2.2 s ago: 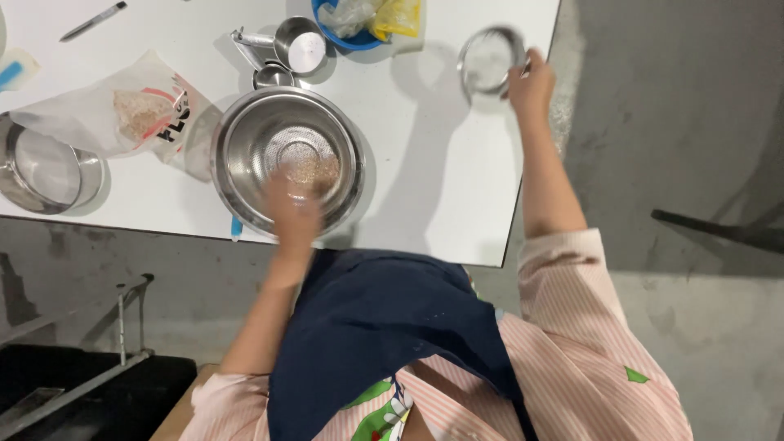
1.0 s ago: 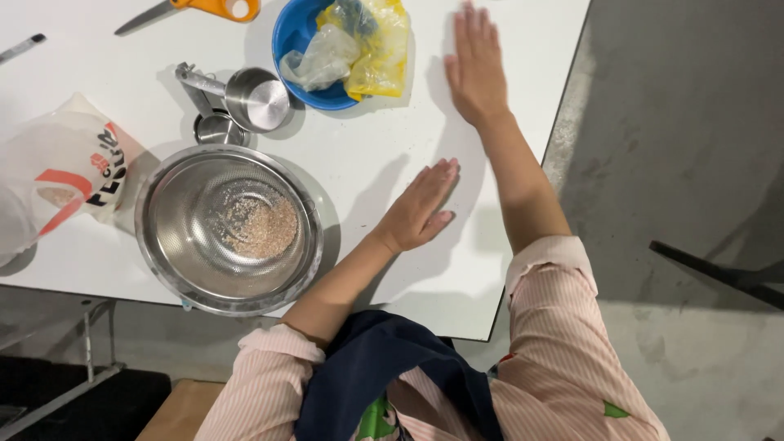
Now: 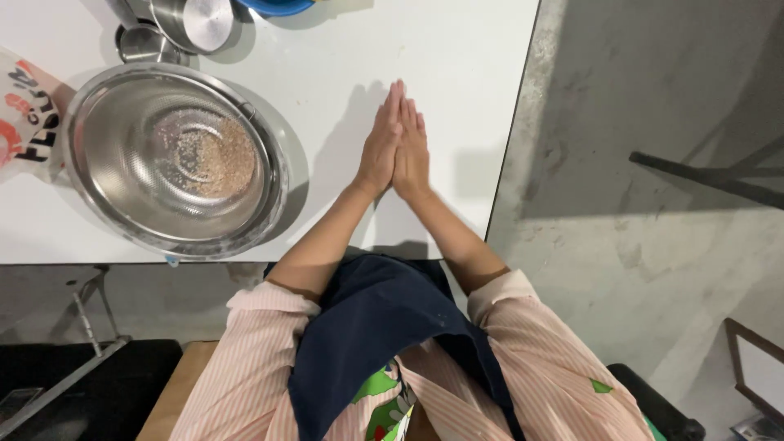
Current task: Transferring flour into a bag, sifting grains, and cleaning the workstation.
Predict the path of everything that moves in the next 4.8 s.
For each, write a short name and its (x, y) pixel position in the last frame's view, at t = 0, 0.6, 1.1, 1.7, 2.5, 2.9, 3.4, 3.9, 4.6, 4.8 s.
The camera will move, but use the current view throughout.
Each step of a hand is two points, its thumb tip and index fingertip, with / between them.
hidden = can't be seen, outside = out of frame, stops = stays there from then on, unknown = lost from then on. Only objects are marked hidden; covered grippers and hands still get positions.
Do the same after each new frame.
left hand: (403, 126)/(399, 87) (355, 165)/(361, 138) (434, 279)/(454, 258) (442, 267)/(449, 227) (385, 263)/(388, 245) (354, 281)/(356, 260) (222, 277)/(188, 241) (123, 216)/(81, 184) (122, 219)/(77, 198) (120, 214)/(68, 188)
right hand: (402, 135)/(409, 101) (379, 151)/(420, 105) (456, 114)/(485, 74) (487, 137)/(508, 104) (376, 162)/(379, 120) (363, 156)/(377, 107) (223, 164)/(173, 161) (377, 147)/(408, 119) (356, 133)/(362, 93) (374, 127)/(368, 97)

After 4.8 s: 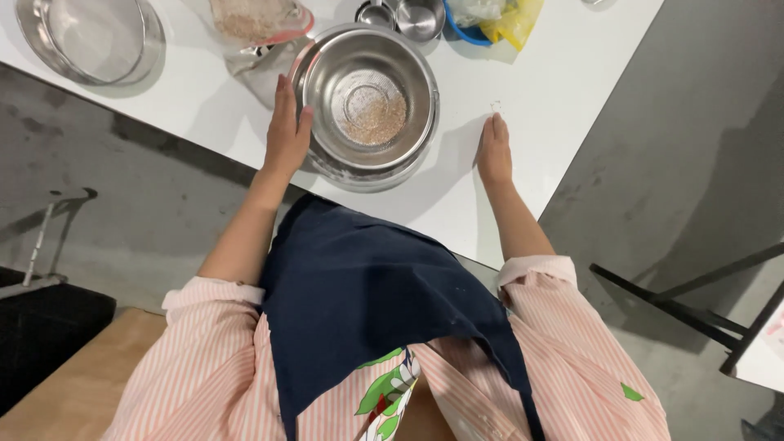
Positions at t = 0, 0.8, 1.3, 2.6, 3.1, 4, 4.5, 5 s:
perforated steel colander: (369, 98) (369, 98) (369, 98) (401, 95) (389, 101) (397, 99) (384, 104) (401, 97)
left hand: (308, 110)/(287, 74) (330, 112)/(312, 79) (330, 111)/(314, 77) (300, 93)/(298, 84) (281, 90)/(285, 80) (294, 80)/(296, 68) (293, 75)/(298, 65) (280, 72)/(305, 77)
right hand: (486, 137)/(492, 116) (489, 140)/(488, 135) (430, 114)/(433, 106) (440, 142)/(441, 137) (435, 146)/(433, 142) stops

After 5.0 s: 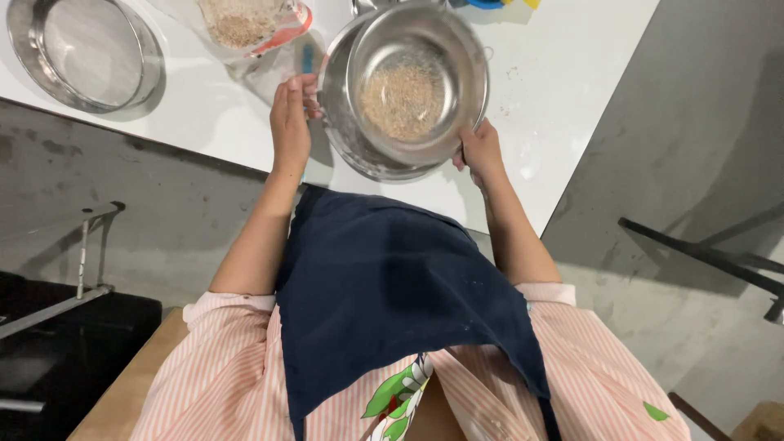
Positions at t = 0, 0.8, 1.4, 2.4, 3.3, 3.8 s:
perforated steel colander: (416, 83) (413, 80) (410, 110) (417, 87) (414, 101) (401, 99)
printed plastic flour bag: (260, 37) (260, 37) (260, 37) outside outside (242, 35)
left hand: (291, 79)/(316, 79) (304, 87)/(324, 87) (270, 88)/(213, 69) outside outside outside
right hand: (460, 128)/(458, 126) (458, 129)/(454, 128) (459, 136)/(454, 136) (461, 129)/(458, 126) (455, 136)/(454, 135) (454, 86)/(459, 70)

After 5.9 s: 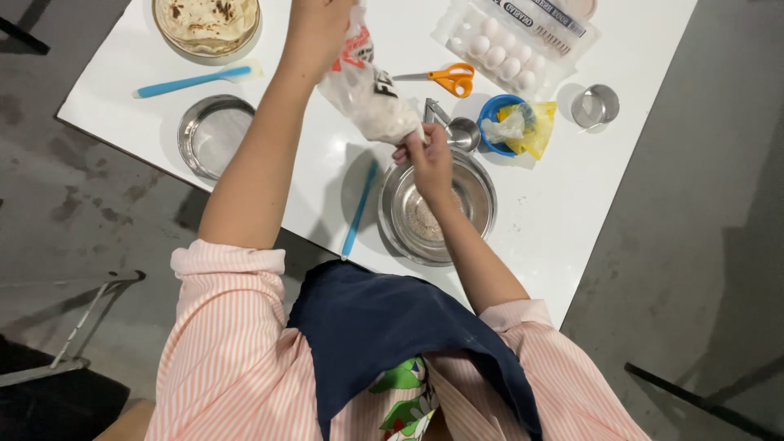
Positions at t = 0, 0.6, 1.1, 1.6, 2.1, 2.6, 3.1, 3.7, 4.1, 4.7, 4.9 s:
printed plastic flour bag: (371, 88) (374, 100) (317, 119) (348, 136) (337, 119) (334, 146) (342, 140) (325, 126) stops
left hand: outside/(345, 9) (318, 50)/(327, 63) (330, 45)/(336, 54) (339, 123)/(336, 118) (343, 75)/(336, 77) (330, 98)/(324, 100) (352, 112)/(346, 95) (366, 153)/(363, 143) (370, 155)/(367, 146) (380, 155)/(376, 147) (382, 151)/(377, 143)
right hand: (409, 137)/(413, 123) (429, 89)/(430, 98) (415, 129)/(420, 119) (449, 173)/(447, 167) (485, 188)/(482, 183) (486, 224)/(496, 213) (494, 227)/(503, 210) (488, 229)/(496, 211) stops

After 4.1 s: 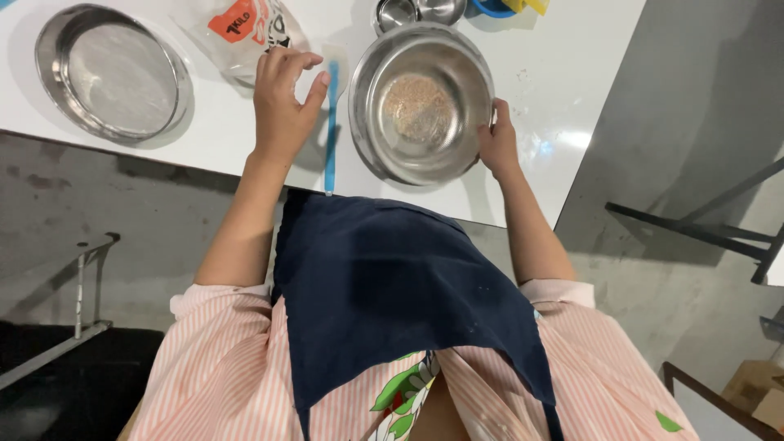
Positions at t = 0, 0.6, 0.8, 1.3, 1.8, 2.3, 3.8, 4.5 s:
perforated steel colander: (428, 108) (429, 113) (425, 121) (452, 98) (595, 85) (592, 118) stops
large steel mixing bowl: (421, 104) (421, 104) (421, 104) (421, 104) (418, 104) (432, 93) (453, 28) (481, 81)
left hand: (326, 76)/(317, 64) (339, 73)/(331, 61) (340, 67)/(330, 55) (352, 79)/(344, 67) (371, 133)/(353, 117) (389, 156)/(379, 134) (359, 96)/(356, 58) (402, 150)/(402, 108)
right hand: (484, 128)/(491, 103) (483, 127)/(491, 102) (480, 130)/(487, 103) (490, 127)/(500, 102) (578, 129)/(589, 115) (610, 119)/(641, 107) (498, 119)/(498, 111) (538, 130)/(543, 129)

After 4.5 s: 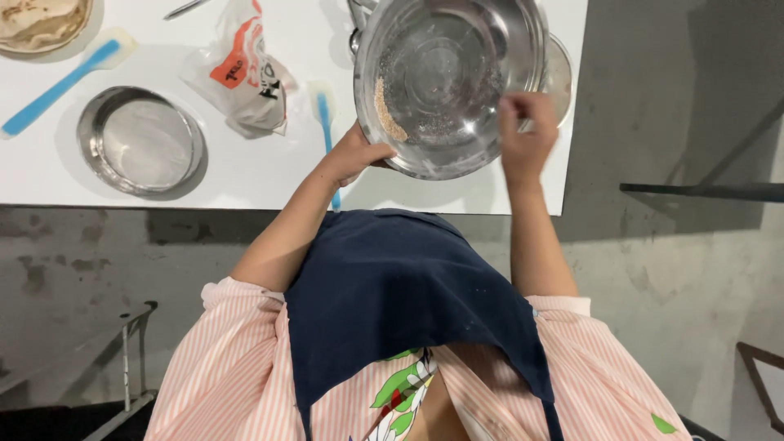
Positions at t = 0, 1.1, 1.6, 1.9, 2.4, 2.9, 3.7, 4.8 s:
large steel mixing bowl: (451, 78) (502, 106) (516, 127) (540, 152) (542, 159) (543, 157) (549, 156) (535, 139)
left hand: (391, 150)/(386, 115) (442, 163)/(437, 130) (458, 171)/(457, 149) (482, 185)/(479, 163) (485, 195)/(483, 167) (488, 191)/(485, 175) (494, 193)/(489, 163) (482, 181)/(478, 163)
right hand: (506, 101)/(510, 99) (492, 123)/(498, 119) (624, 202)/(622, 204) (556, 187)/(560, 183) (542, 182)/(545, 179) (619, 187)/(618, 190) (553, 178)/(557, 175) (638, 272)/(636, 275)

